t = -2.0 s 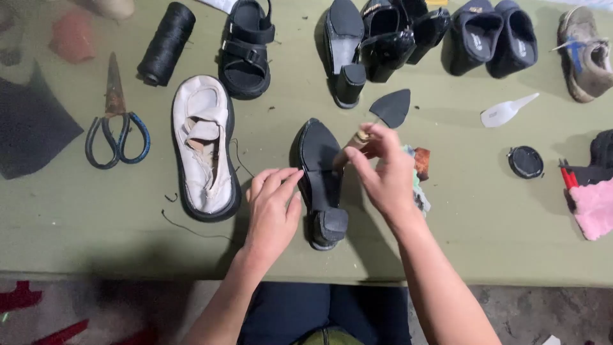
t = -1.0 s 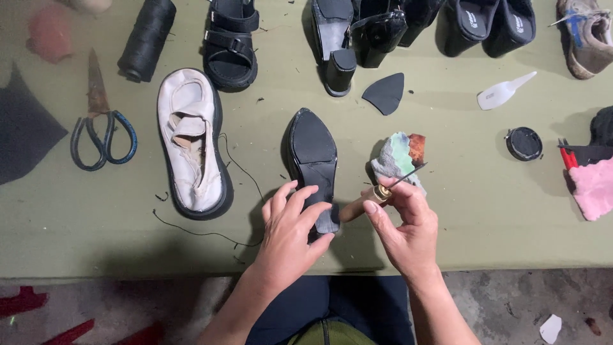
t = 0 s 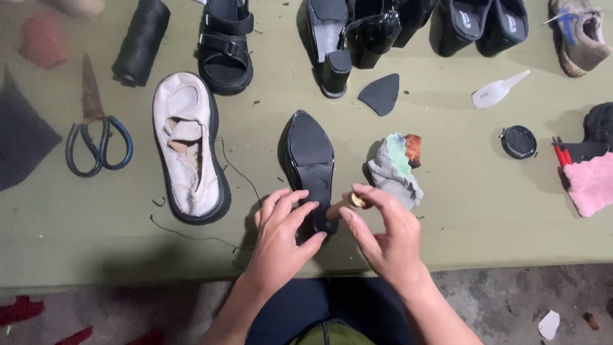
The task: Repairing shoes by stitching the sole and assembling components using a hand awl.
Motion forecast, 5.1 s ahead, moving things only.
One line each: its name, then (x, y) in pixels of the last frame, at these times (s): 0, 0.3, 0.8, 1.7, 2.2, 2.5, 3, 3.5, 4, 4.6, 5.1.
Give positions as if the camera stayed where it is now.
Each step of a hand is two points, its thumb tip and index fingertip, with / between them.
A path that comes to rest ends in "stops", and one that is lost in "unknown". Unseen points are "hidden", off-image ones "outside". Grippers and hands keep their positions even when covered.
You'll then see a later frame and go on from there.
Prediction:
wooden-handled awl: (351, 202) (343, 203) (348, 200) (361, 202) (351, 201) (343, 201) (332, 201) (334, 201) (351, 209) (333, 203) (345, 198)
left hand: (322, 235)/(316, 207) (322, 234)/(317, 207) (322, 236)/(319, 202) (324, 235)/(326, 226) (330, 243)/(325, 226) (331, 242)/(326, 225) (330, 245)/(326, 226) (329, 248)/(322, 233) (329, 250)/(322, 234) (323, 256)/(318, 233) (325, 254)/(321, 234)
right hand: (348, 212)/(357, 190) (336, 213)/(346, 191) (340, 213)/(350, 187) (354, 211)/(364, 194) (346, 211)/(355, 191) (338, 210)/(345, 192) (328, 212)/(336, 189) (327, 210)/(334, 190) (348, 219)/(357, 198) (329, 213)/(339, 192) (341, 209)/(351, 188)

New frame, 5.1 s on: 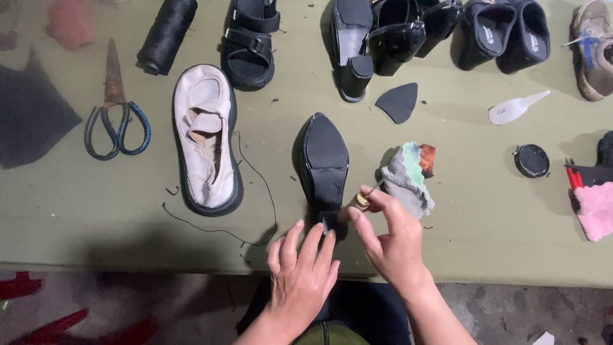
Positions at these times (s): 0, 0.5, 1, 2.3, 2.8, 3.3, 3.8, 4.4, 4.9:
wooden-handled awl: (359, 202) (390, 166) (352, 106) (365, 133) (347, 144) (332, 106) (328, 92) (364, 128) (345, 142)
left hand: (333, 256)/(331, 235) (341, 259)/(330, 235) (312, 172)/(319, 156) (300, 180)/(316, 160) (300, 182)/(317, 160) (301, 182)/(313, 160) (297, 184)/(313, 161) (294, 170)/(317, 148) (292, 175)/(306, 134)
right hand: (354, 213)/(366, 193) (383, 174)/(399, 160) (345, 112)/(356, 94) (354, 138)/(371, 124) (339, 151)/(352, 136) (324, 111)/(337, 92) (321, 97)/(336, 81) (357, 135)/(371, 119) (332, 148)/(348, 131)

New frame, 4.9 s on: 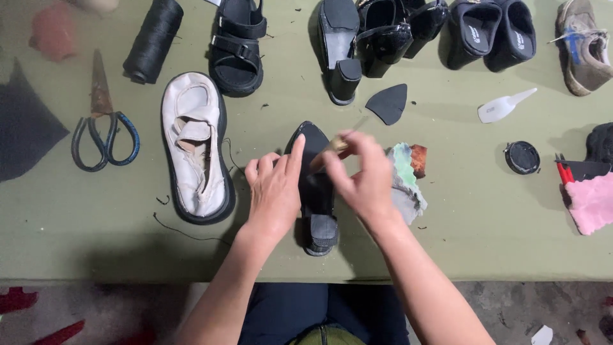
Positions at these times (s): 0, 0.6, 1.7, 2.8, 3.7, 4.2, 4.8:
wooden-handled awl: (336, 146) (342, 149) (382, 137) (402, 185) (397, 164) (375, 111) (371, 164)
left hand: (286, 180)/(298, 138) (282, 179)/(297, 139) (302, 200)/(316, 179) (341, 250)/(329, 216) (310, 248)/(285, 214) (304, 249)/(281, 212) (310, 245)/(286, 208)
right hand: (324, 152)/(340, 135) (338, 154)/(348, 135) (374, 142)/(390, 126) (394, 194)/(408, 176) (391, 170)/(405, 156) (371, 115)/(383, 103) (366, 171)/(373, 158)

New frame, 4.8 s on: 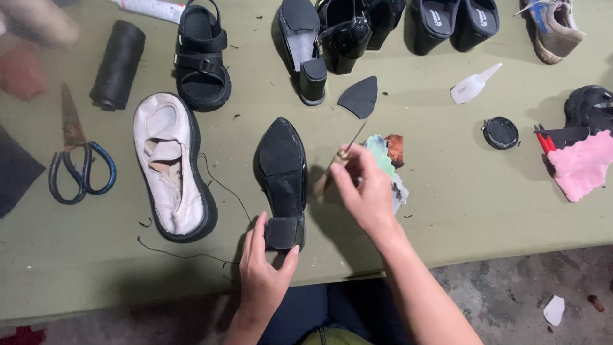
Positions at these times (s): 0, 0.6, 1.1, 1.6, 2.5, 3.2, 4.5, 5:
wooden-handled awl: (339, 160) (317, 180) (324, 218) (330, 193) (325, 159) (318, 135) (314, 140) hidden
right hand: (335, 168)/(341, 153) (317, 186)/(314, 173) (326, 222)/(318, 208) (326, 196)/(320, 163) (320, 164)/(306, 142) (324, 138)/(300, 122) (326, 155)/(305, 114) (352, 208)/(316, 181)

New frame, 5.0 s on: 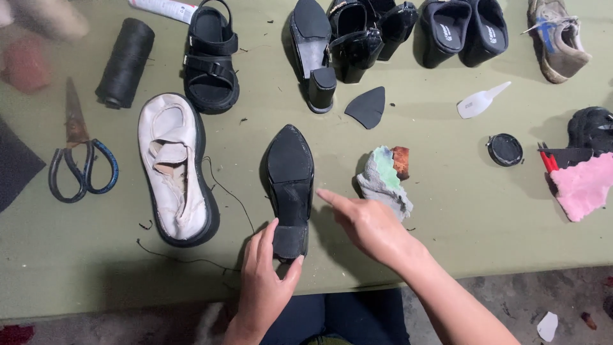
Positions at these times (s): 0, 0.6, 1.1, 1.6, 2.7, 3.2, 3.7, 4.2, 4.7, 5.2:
wooden-handled awl: hidden hidden hidden hidden hidden hidden hidden hidden (310, 120) (305, 101)
left hand: (298, 256)/(275, 221) (297, 257)/(276, 222) (299, 258)/(276, 222) (298, 258)/(279, 222) (298, 258)/(277, 225) (296, 258)/(273, 226) (299, 260)/(274, 227) (302, 262)/(287, 231) stops
right hand: (358, 220)/(322, 191) (332, 147)/(305, 133) (311, 133)/(302, 129) (324, 146)/(313, 142) (336, 201)/(318, 189) (328, 214)/(320, 202) (328, 217)/(318, 206) (309, 155)/(305, 164) (277, 139)/(295, 150) (282, 119)/(291, 137)

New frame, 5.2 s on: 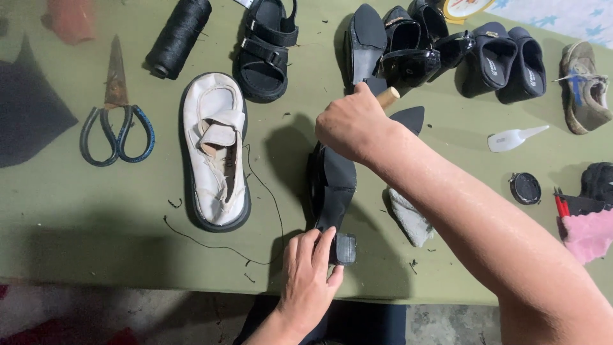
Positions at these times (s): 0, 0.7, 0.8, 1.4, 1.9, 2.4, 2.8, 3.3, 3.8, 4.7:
wooden-handled awl: (369, 108) (375, 103) (375, 102) (388, 111) (400, 147) (366, 200) (364, 205) (360, 217) (355, 224) (359, 216)
right hand: (341, 122)/(346, 141) (352, 116)/(351, 128) (353, 115)/(339, 133) (358, 116)/(348, 128) (370, 144)/(361, 152) (372, 203)/(367, 198) (367, 206)/(367, 214) (365, 221)/(359, 219) (362, 231)/(354, 225) (363, 221)/(365, 229)

